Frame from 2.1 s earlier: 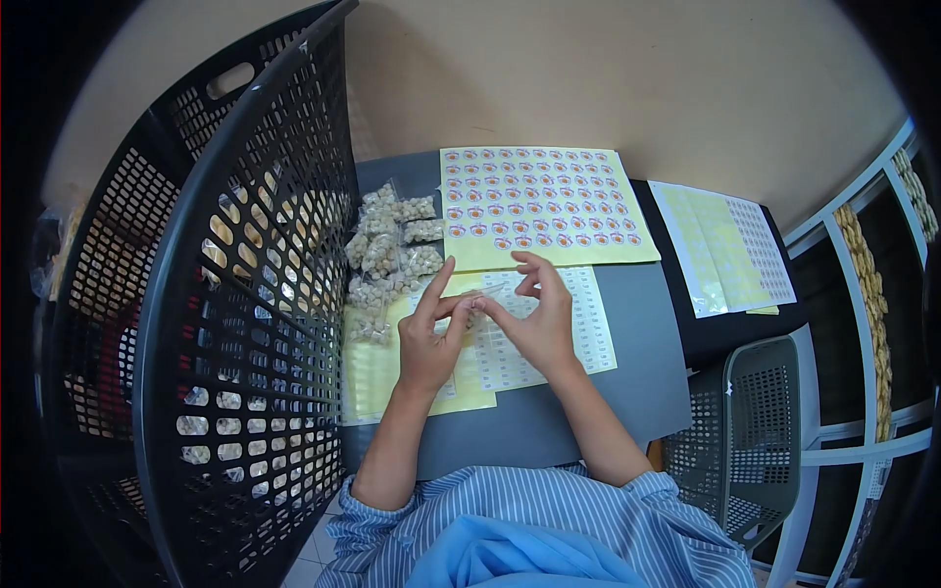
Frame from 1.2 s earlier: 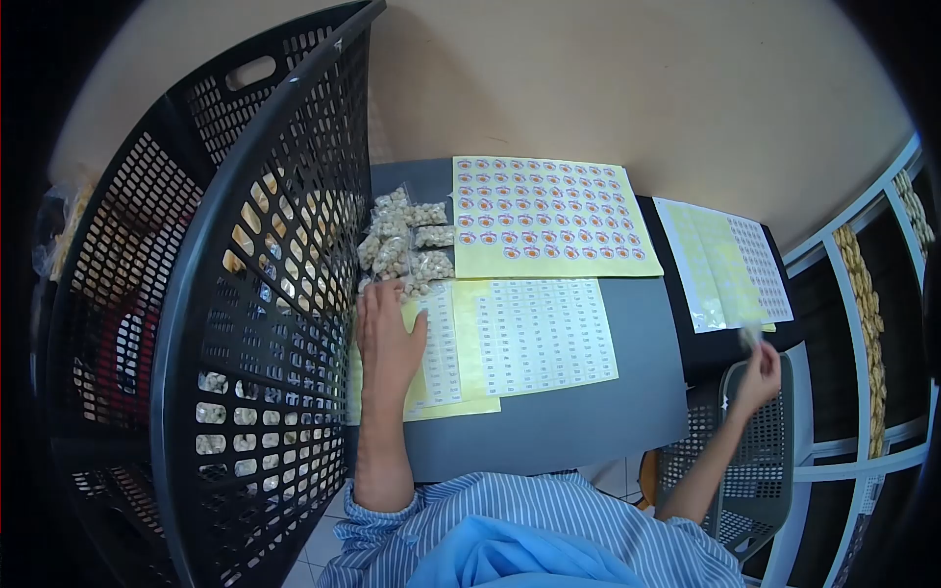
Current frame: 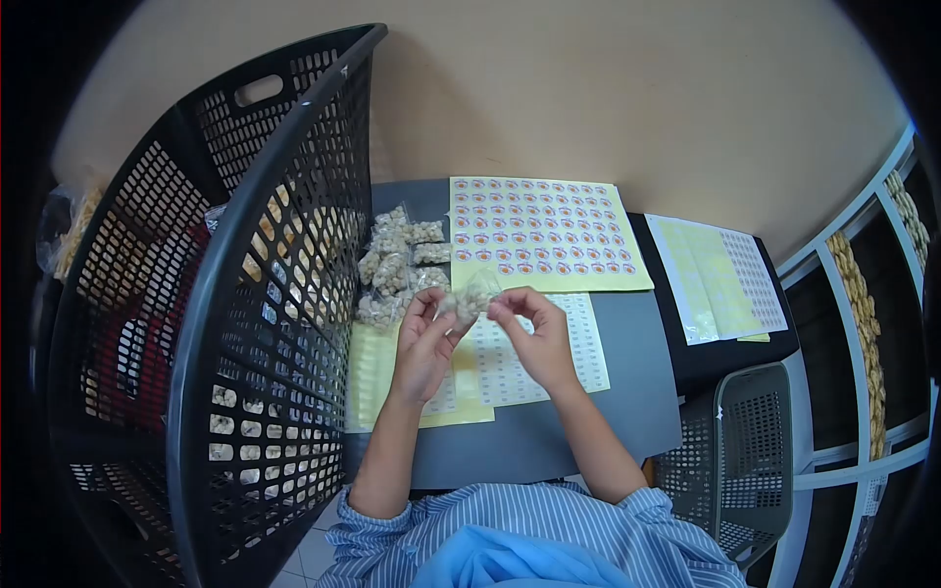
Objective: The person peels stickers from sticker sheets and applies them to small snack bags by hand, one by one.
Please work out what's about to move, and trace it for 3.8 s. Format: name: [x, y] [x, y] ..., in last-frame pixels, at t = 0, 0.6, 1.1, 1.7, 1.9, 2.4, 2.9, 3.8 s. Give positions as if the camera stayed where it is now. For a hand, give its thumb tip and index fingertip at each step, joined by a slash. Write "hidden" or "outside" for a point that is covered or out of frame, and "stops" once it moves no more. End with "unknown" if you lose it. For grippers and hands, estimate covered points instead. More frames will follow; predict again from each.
small clear snack bag: [470, 301] [473, 329] [475, 331] [475, 333] [475, 332] [473, 334] [438, 334] [442, 358]
left hand: [447, 313]/[441, 287] [477, 321]/[478, 316] [473, 324]/[473, 321] [468, 323]/[467, 321] [461, 322]/[466, 317] [459, 323]/[458, 322] [432, 309]/[442, 318] [451, 312]/[463, 332]
right hand: [489, 318]/[492, 306] [489, 321]/[491, 320] [488, 324]/[492, 318] [485, 324]/[487, 319] [490, 320]/[491, 316] [487, 323]/[488, 318] [493, 321]/[495, 291] [479, 342]/[479, 309]

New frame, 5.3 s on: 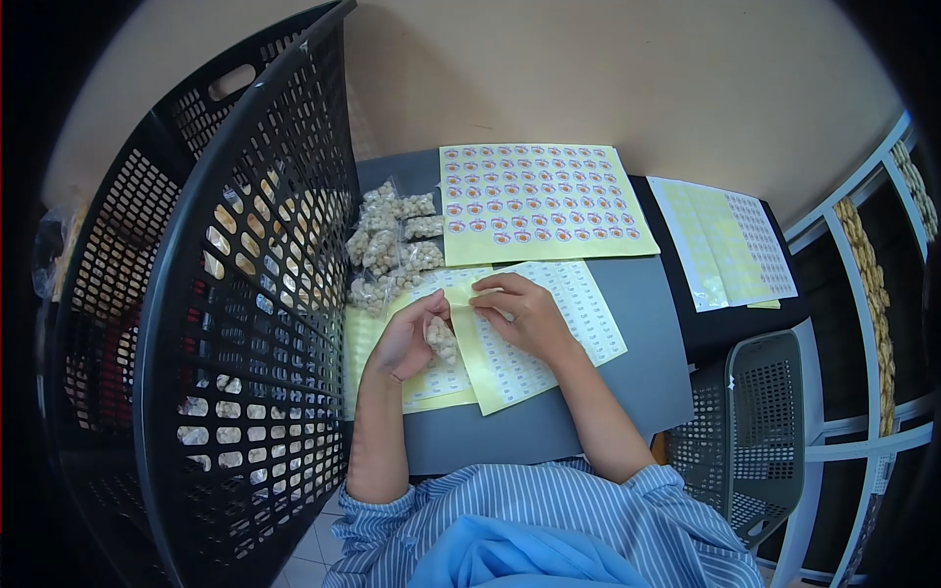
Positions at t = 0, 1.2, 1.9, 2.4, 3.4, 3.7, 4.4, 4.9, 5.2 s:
small clear snack bag: [440, 337] [445, 294] [458, 306] [462, 309] [736, 316] hidden hidden hidden hidden
small clear snack bag: [370, 293] [370, 293] [370, 293] [370, 293] hidden hidden [451, 319] [475, 298] [473, 301]
small white label sticker: hidden [492, 279] [468, 293] [473, 295] hidden hidden hidden hidden hidden
left hand: [430, 289]/[442, 308] [452, 300]/[441, 278] [472, 303]/[458, 281] [473, 305]/[458, 274] [407, 305]/[383, 269] [388, 305]/[378, 275] [432, 291]/[410, 258] [455, 292]/[434, 260] [467, 296]/[443, 259]
right hand: [485, 310]/[480, 304] [499, 279]/[499, 270] [477, 298]/[492, 252] [478, 296]/[497, 254] [750, 322]/[760, 312] [744, 423]/[747, 422] [593, 297]/[598, 277] [487, 288]/[484, 282] [482, 294]/[482, 287]

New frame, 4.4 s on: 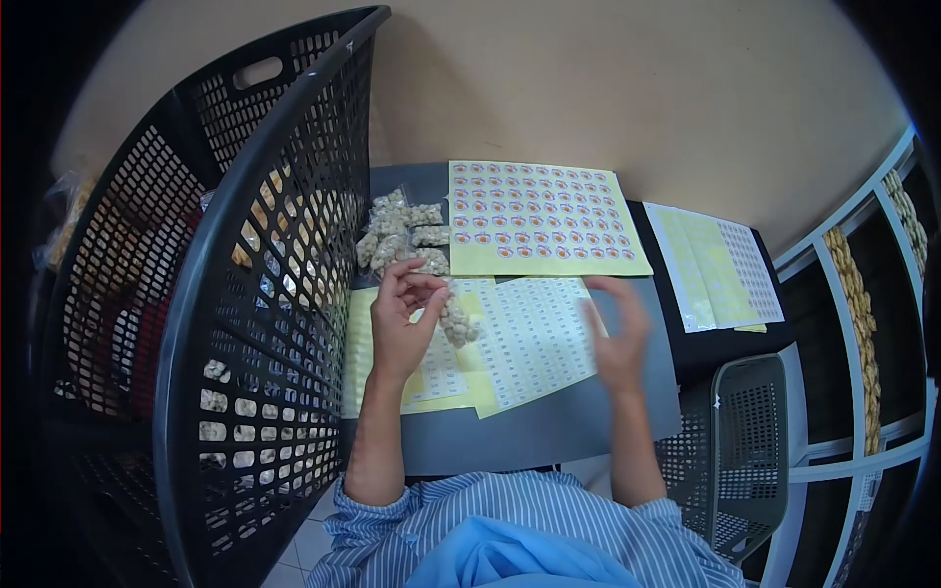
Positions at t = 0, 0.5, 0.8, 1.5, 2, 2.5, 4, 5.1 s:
small clear snack bag: [457, 322] [480, 304] [479, 307] [477, 314] [474, 317] [469, 319] [434, 353] [432, 353]
left hand: [441, 294]/[422, 261] [462, 297]/[443, 266] [474, 301]/[453, 265] [470, 306]/[447, 261] [471, 308]/[438, 253] [460, 307]/[438, 256] [461, 307]/[447, 288] [454, 304]/[442, 287]
right hand: [592, 308]/[598, 289] [492, 295]/[490, 290] [489, 300]/[488, 294] [488, 304]/[489, 299] [480, 310]/[487, 305] [482, 315]/[478, 304] [486, 318]/[483, 300] [482, 316]/[490, 307]

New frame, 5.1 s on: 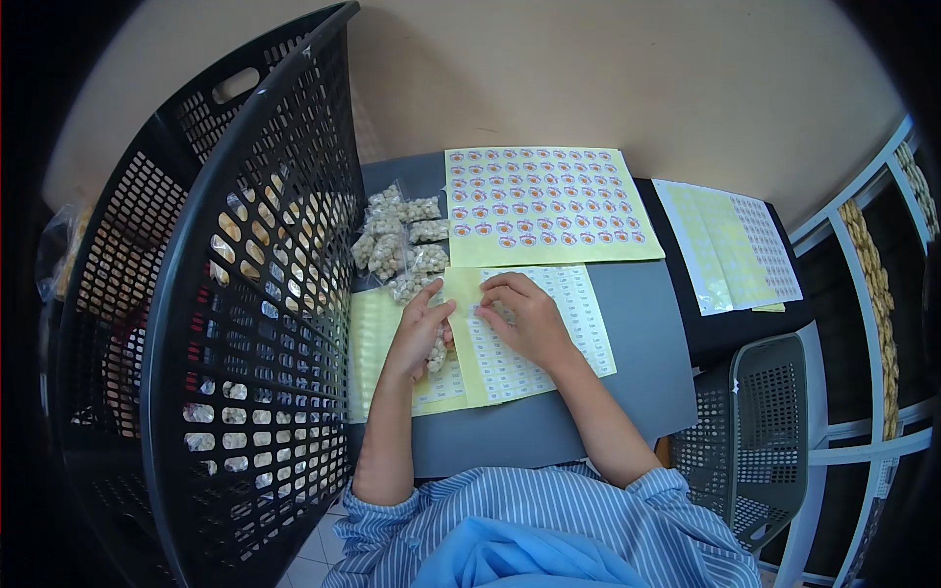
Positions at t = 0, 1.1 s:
left hand: [454, 303]/[443, 284] [420, 299]/[398, 262]
right hand: [484, 313]/[491, 304] [488, 303]/[494, 284]

